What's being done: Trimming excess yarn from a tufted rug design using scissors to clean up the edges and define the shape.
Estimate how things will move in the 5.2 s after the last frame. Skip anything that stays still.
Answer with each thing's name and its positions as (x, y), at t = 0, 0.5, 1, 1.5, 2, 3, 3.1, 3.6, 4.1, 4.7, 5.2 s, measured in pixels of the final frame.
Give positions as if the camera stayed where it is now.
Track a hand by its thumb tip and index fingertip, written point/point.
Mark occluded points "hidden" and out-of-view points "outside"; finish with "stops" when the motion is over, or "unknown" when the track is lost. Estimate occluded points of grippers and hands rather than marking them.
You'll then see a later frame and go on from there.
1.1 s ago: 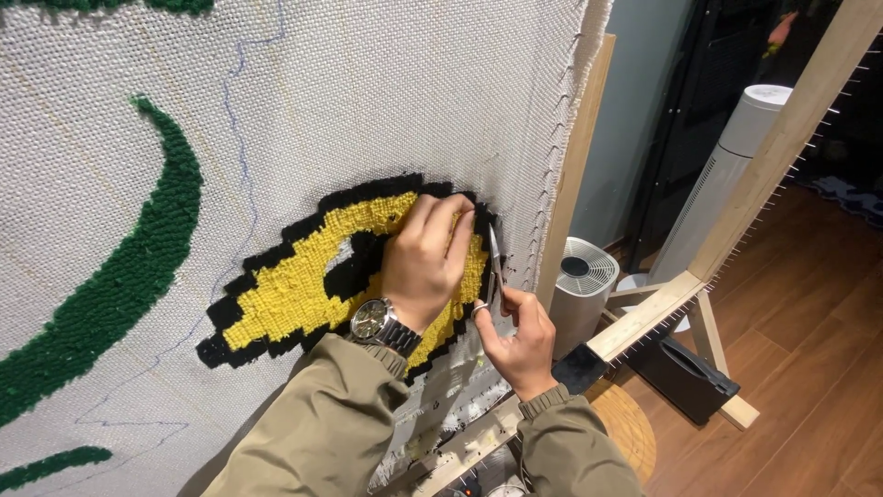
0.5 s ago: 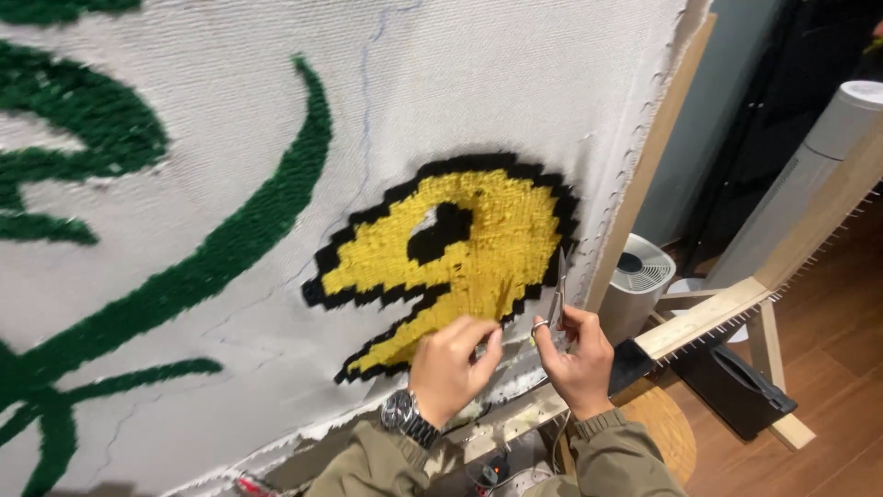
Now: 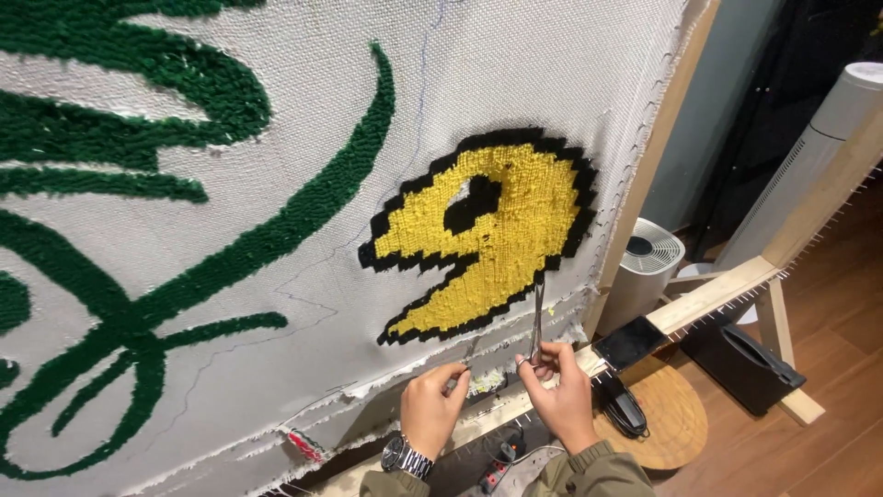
small metal scissors: (537, 329) (528, 361) (524, 373) (515, 399) (483, 438) (476, 444) (482, 449) (471, 448) (424, 453) (416, 447) (416, 447)
left hand: (468, 375)/(467, 367) (463, 390)/(458, 381) (438, 413)/(445, 395) (453, 427)/(449, 429) (480, 446)/(475, 428) (438, 429)/(436, 424) (438, 437)/(437, 426) (428, 479)/(405, 487) outside outside outside/(390, 493)
right hand: (520, 364)/(534, 356) (512, 395)/(525, 389) (513, 413)/(530, 396) (506, 442)/(523, 423) (494, 485)/(505, 452) (490, 485)/(495, 464) (493, 485)/(496, 469) (468, 476)/(476, 468) (444, 451)/(446, 446) (487, 426)/(484, 421) (514, 423)/(517, 409)

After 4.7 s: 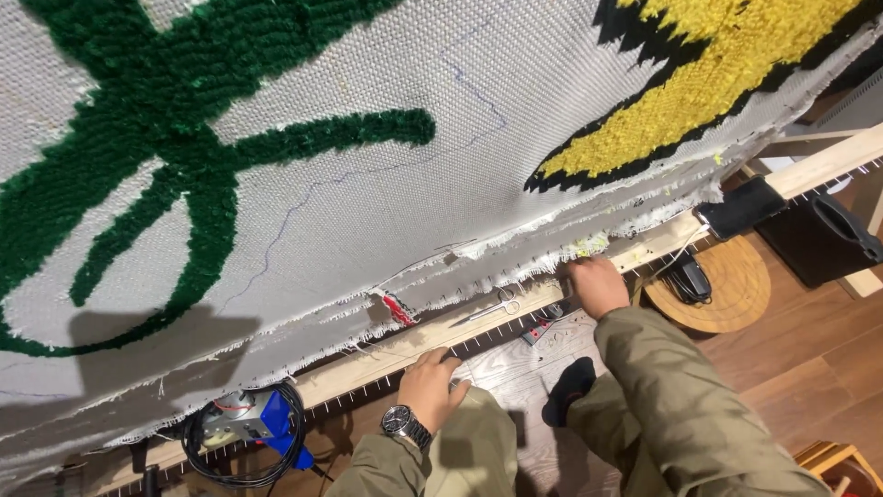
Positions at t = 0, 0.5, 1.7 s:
left hand: (467, 381)/(458, 364) (470, 374)/(466, 352) (414, 411)/(411, 411)
right hand: (569, 291)/(565, 285) (597, 288)/(603, 274) (493, 317)/(482, 301)

